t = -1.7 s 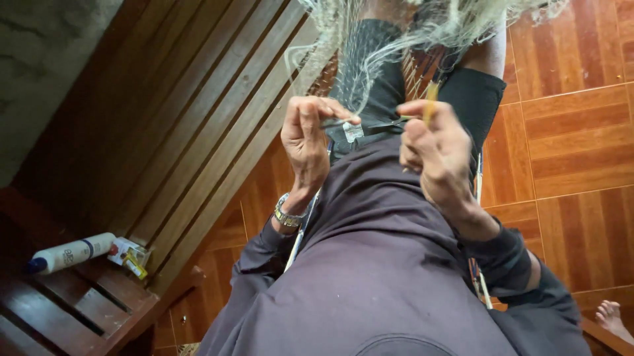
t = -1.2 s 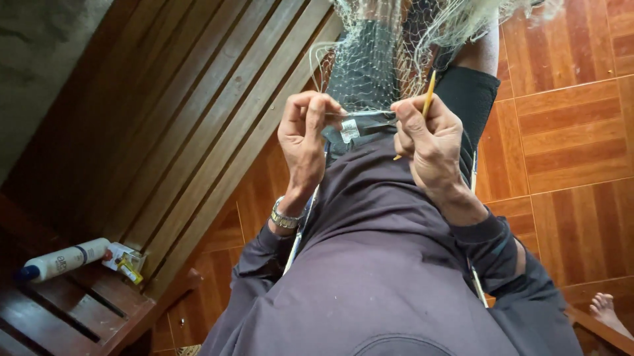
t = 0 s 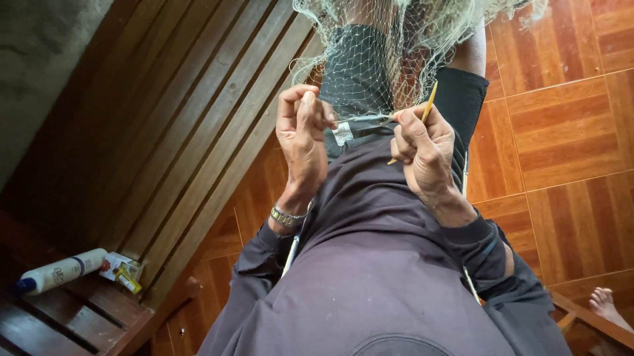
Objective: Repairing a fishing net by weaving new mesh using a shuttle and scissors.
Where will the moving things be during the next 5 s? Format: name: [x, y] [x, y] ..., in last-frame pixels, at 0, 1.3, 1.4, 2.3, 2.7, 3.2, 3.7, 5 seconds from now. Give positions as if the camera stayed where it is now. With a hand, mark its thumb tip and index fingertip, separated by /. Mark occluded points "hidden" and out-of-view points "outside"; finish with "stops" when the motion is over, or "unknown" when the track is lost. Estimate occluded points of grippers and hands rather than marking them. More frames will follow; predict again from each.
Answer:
yellow netting shuttle: [424, 119] [422, 121] [421, 121] [422, 121] [426, 120] [422, 122] [415, 123] [398, 139]
pale green fishing net: [398, 49] [407, 47] [407, 47] [413, 42] [416, 41] [411, 42] [399, 35] [384, 37]
left hand: [307, 96]/[312, 89] [335, 97]/[339, 94] [334, 100]/[337, 96] [354, 121]/[347, 85] [350, 110]/[346, 90] [360, 117]/[370, 108] [343, 104]/[348, 95] [303, 90]/[310, 78]
right hand: [404, 114]/[396, 117] [404, 117]/[395, 120] [403, 116]/[396, 119] [408, 115]/[397, 117] [410, 115]/[400, 117] [409, 117]/[399, 118] [413, 118]/[390, 116] [403, 146]/[405, 113]

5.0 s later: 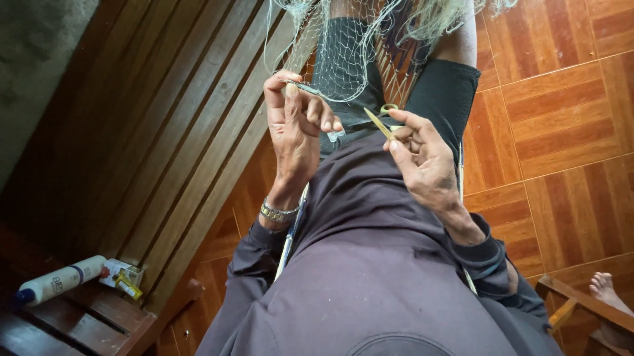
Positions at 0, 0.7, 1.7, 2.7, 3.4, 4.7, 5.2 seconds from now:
yellow netting shuttle: [388, 134] [383, 139] [385, 137] [378, 142] [372, 143] [502, 112] [407, 104]
pale green fishing net: [369, 32] [363, 34] [360, 50] [358, 36] [360, 49] [369, 39] [383, 36]
left hand: [289, 88]/[296, 76] [286, 83]/[291, 71] [277, 100]/[284, 88] [294, 65]/[300, 57] [298, 88]/[303, 78] [293, 104]/[296, 97] [328, 119]/[332, 108]
right hand: [393, 141]/[394, 108] [387, 148]/[392, 116] [391, 142]/[396, 112] [385, 145]/[377, 140] [380, 149]/[376, 144] [511, 122]/[476, 120] [376, 111]/[369, 102]

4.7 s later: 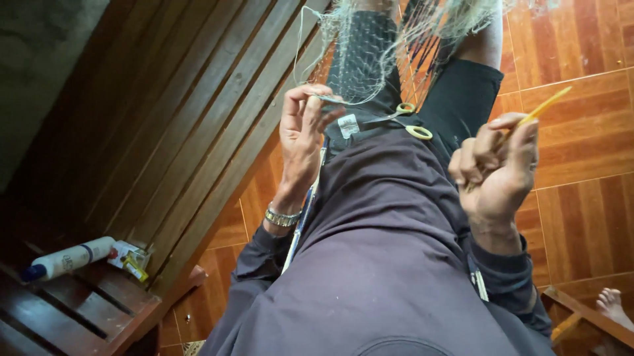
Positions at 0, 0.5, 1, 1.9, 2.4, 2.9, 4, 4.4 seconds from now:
yellow netting shuttle: [527, 119] [427, 105] [437, 109] [427, 108] [434, 107] [431, 111] [418, 99] [423, 101]
pale green fishing net: [392, 36] [408, 34] [397, 45] [393, 50] [410, 42] [406, 35] [418, 11] [421, 15]
left hand: [310, 99]/[313, 92] [345, 116]/[350, 105] [331, 92]/[340, 87] [326, 98]/[335, 96] [356, 115]/[350, 84] [356, 109]/[357, 104] [359, 117]/[359, 112] [360, 117]/[359, 112]
right hand: [535, 130]/[498, 126] [394, 110]/[387, 101] [404, 108]/[397, 111] [398, 108]/[390, 113] [403, 108]/[396, 111] [406, 115]/[400, 112] [439, 97]/[433, 96] [445, 100]/[440, 100]

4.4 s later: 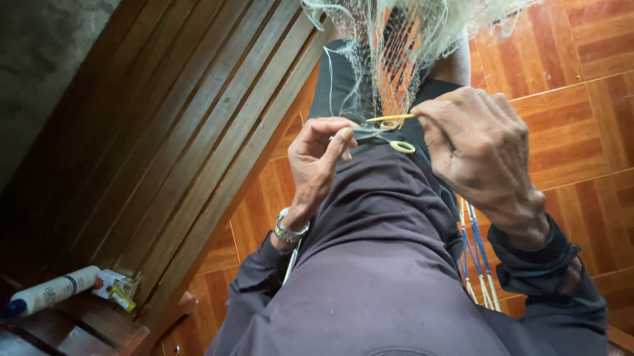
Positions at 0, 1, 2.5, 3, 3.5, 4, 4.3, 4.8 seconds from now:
yellow netting shuttle: [404, 117] [401, 116] [354, 167] [317, 255] [242, 266] [273, 232] [310, 220] [406, 151]
pale green fishing net: [396, 42] [388, 60] [386, 62] [389, 59] [393, 56] [383, 54] [334, 55] [324, 72]
left hand: [347, 133]/[347, 129] [350, 133]/[348, 130] [357, 141]/[350, 135] [361, 129]/[356, 126] [362, 119]/[359, 116] [368, 112]/[371, 112] [326, 106]/[328, 106] [285, 106]/[290, 104]
right hand: [423, 115]/[419, 115] [415, 109]/[415, 112] [349, 153]/[381, 143] [319, 250]/[305, 246] [251, 266]/[236, 265] [285, 238]/[274, 249] [316, 226]/[308, 227] [415, 160]/[408, 154]

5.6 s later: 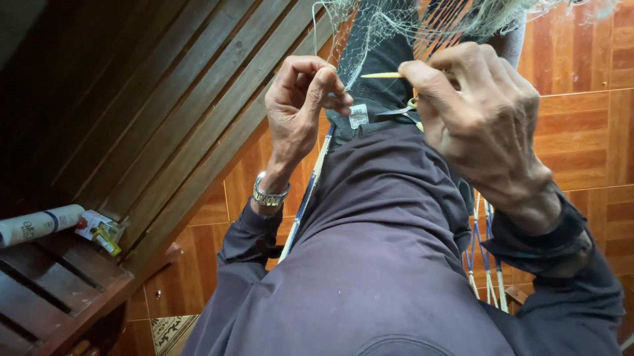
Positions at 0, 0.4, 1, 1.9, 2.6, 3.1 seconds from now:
yellow netting shuttle: [394, 75] [376, 69] [379, 74] [371, 96] [377, 129] [427, 147]
pale green fishing net: [386, 24] [386, 26] [382, 27] [396, 32] [422, 33] [401, 24]
left hand: [327, 75]/[330, 76] [327, 79]/[329, 82] [331, 71]/[335, 71] [350, 68]/[350, 73] [379, 76]/[380, 71] [358, 60]/[362, 59]
right hand: [418, 73]/[405, 65] [401, 63]/[387, 58] [406, 56]/[392, 64] [394, 81]/[378, 82] [353, 131]/[415, 135] [424, 151]/[414, 149]

